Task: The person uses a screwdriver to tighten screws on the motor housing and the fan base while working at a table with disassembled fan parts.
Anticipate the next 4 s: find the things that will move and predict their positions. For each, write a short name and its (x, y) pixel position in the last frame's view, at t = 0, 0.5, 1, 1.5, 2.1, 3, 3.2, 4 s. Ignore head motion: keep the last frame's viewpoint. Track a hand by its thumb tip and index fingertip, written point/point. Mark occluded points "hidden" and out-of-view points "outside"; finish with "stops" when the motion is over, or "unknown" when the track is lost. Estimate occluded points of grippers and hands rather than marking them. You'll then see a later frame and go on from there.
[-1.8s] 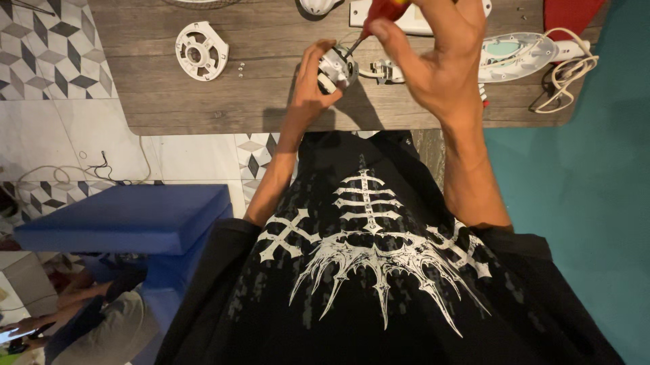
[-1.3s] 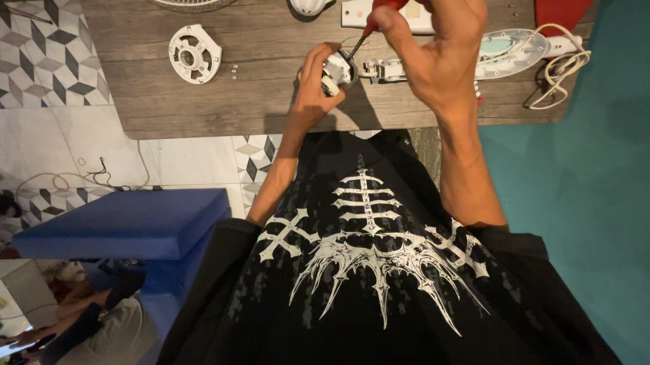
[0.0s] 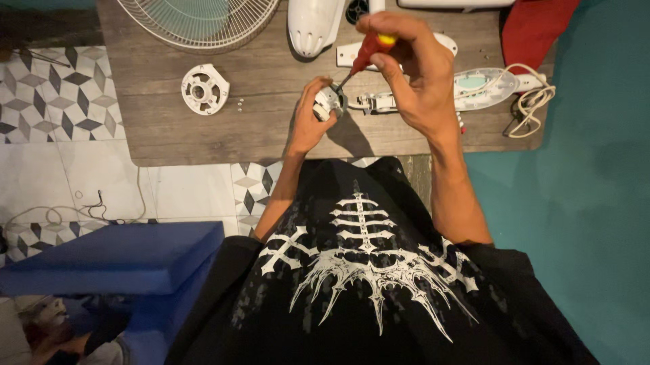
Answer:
red screwdriver with yellow cap: (366, 56) (370, 55) (370, 57) (398, 84) (386, 81) (363, 92) (360, 98) (363, 92)
right hand: (370, 54)/(374, 28) (370, 58)/(380, 25) (378, 57)/(384, 36) (420, 79)/(440, 43) (400, 75)/(416, 40) (376, 96)/(374, 63) (358, 104)/(366, 77) (379, 96)/(372, 65)

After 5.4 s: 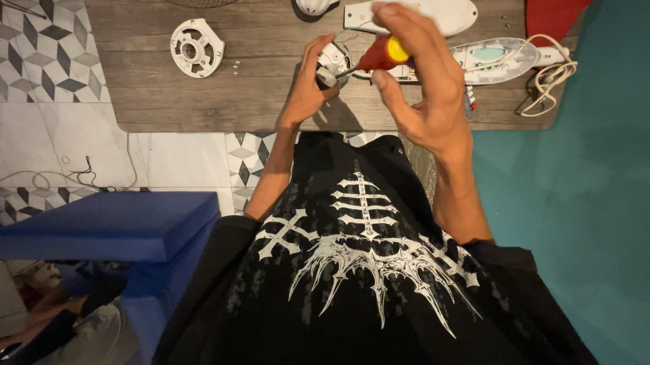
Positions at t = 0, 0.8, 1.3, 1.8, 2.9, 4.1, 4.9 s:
red screwdriver with yellow cap: (374, 57) (370, 64) (385, 60) (388, 53) (374, 59) (417, 58) (396, 40)
metal fan motor with white gearbox: (332, 64) (337, 64) (341, 68) (339, 68) (335, 67) (353, 74) (348, 68)
left hand: (338, 87)/(330, 37) (343, 89)/(333, 38) (345, 96)/(340, 42) (344, 95)/(339, 42) (339, 94)/(335, 42) (356, 102)/(353, 50) (348, 97)/(347, 42)
right hand: (373, 71)/(383, 21) (371, 73)/(376, 33) (369, 66)/(397, 24) (383, 59)/(404, 22) (371, 69)/(384, 33) (437, 57)/(477, 23) (417, 40)/(455, 4)

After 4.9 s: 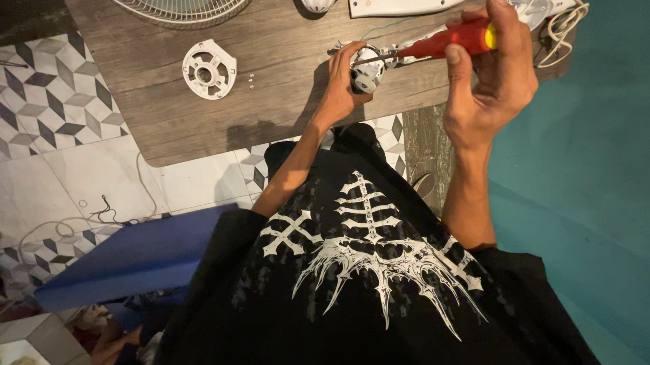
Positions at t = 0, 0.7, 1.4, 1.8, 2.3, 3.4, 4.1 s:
red screwdriver with yellow cap: (431, 46) (398, 35) (402, 31) (404, 34) (408, 31) (405, 41) (405, 41)
left hand: (370, 99)/(363, 45) (364, 93)/(355, 41) stops
right hand: (454, 42)/(496, 1) (423, 45)/outside (412, 25)/outside (416, 27)/outside (424, 22)/outside (407, 30)/outside (403, 39)/outside

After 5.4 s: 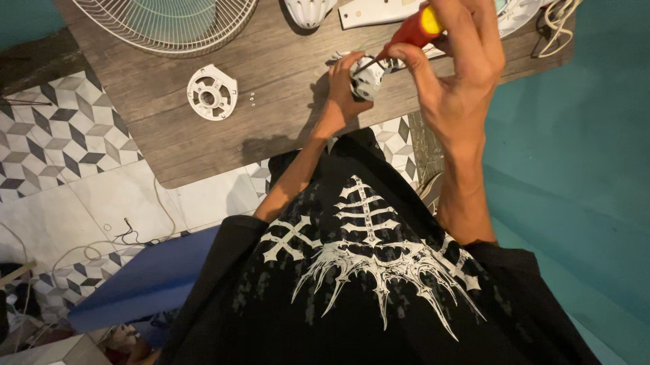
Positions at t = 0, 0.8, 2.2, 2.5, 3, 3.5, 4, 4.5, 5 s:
red screwdriver with yellow cap: (401, 40) (410, 48) (421, 51) (427, 47) (422, 52) (425, 44) (414, 51) (417, 47) (417, 55)
right hand: (396, 42)/outside (418, 42)/(454, 9) (425, 42)/(447, 15) (433, 37)/(467, 2) (432, 43)/(460, 24) (448, 41)/(463, 3) (415, 47)/(437, 22) (435, 45)/(451, 8) (419, 46)/(449, 27)

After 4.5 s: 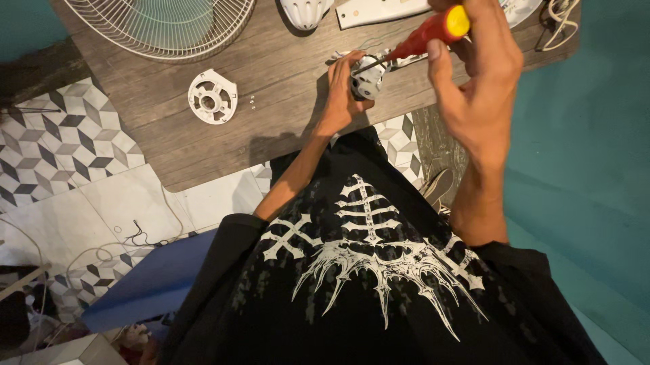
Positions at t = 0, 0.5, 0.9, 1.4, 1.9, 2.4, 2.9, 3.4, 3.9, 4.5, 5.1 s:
red screwdriver with yellow cap: (412, 45) (415, 49) (400, 43) (398, 50) (397, 48) (406, 49) (427, 44) (574, 55) (445, 94) (429, 96) (420, 94)
metal fan motor with white gearbox: (367, 78) (367, 76) (366, 77) (365, 75) (367, 76) (367, 78) (369, 76) (366, 72) (372, 77) (379, 72) (347, 67)
left hand: (370, 103)/(361, 55) (371, 102)/(362, 53) (372, 103)/(361, 55) (373, 102)/(360, 53) (372, 104)/(361, 55) (373, 105)/(364, 55) (372, 102)/(364, 53) (371, 95)/(363, 48) (376, 99)/(371, 52) (384, 94)/(378, 49) (360, 72)/(341, 41)
right hand: (431, 42)/(445, 4) (415, 44)/(444, 24) (436, 40)/(453, 6) (421, 37)/(436, 18) (420, 30)/(443, 17) (420, 30)/(451, 20) (445, 22)/outside (638, 42)/(628, 33) (471, 73)/(477, 85) (441, 79)/(449, 87) (429, 83)/(441, 85)

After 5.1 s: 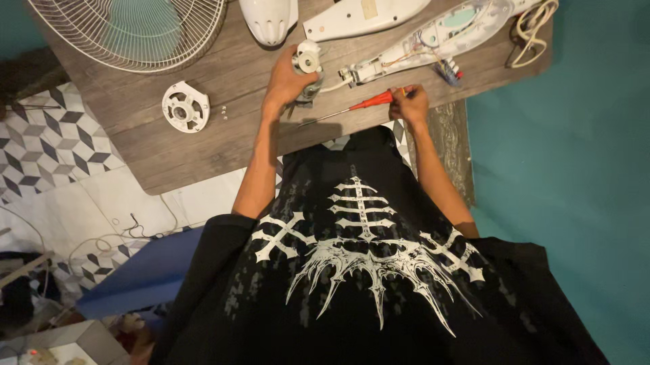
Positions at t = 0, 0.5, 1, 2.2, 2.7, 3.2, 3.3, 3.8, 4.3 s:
red screwdriver with yellow cap: (372, 101) (370, 105) (367, 100) (357, 118) stops
metal fan motor with white gearbox: (307, 71) (305, 79) (305, 75) (279, 99) stops
blue push-button switch assembly: (449, 71) (449, 71) (449, 71) (420, 88) (451, 57) (444, 58) (448, 56) (459, 60) (455, 64)
open white fan stand housing with teal panel: (447, 33) (447, 33) (447, 33) (447, 33) (447, 33) (447, 33) (447, 33) (442, 59) (441, 61)
left hand: (317, 77)/(299, 45) (317, 85)/(302, 64) (317, 87)/(296, 55) (371, 83)/(382, 72) (405, 68)/(408, 58) (415, 63)/(412, 58) (416, 64)/(413, 59) (424, 58)/(430, 33) (425, 41)/(430, 36)
right hand: (393, 87)/(405, 89) (387, 91)/(402, 95) (392, 83)/(402, 93) (431, 93)/(432, 79) (453, 61)/(454, 49) (457, 53)/(454, 43) (457, 52)/(455, 43) (458, 56)/(463, 49) (460, 56)/(461, 50)

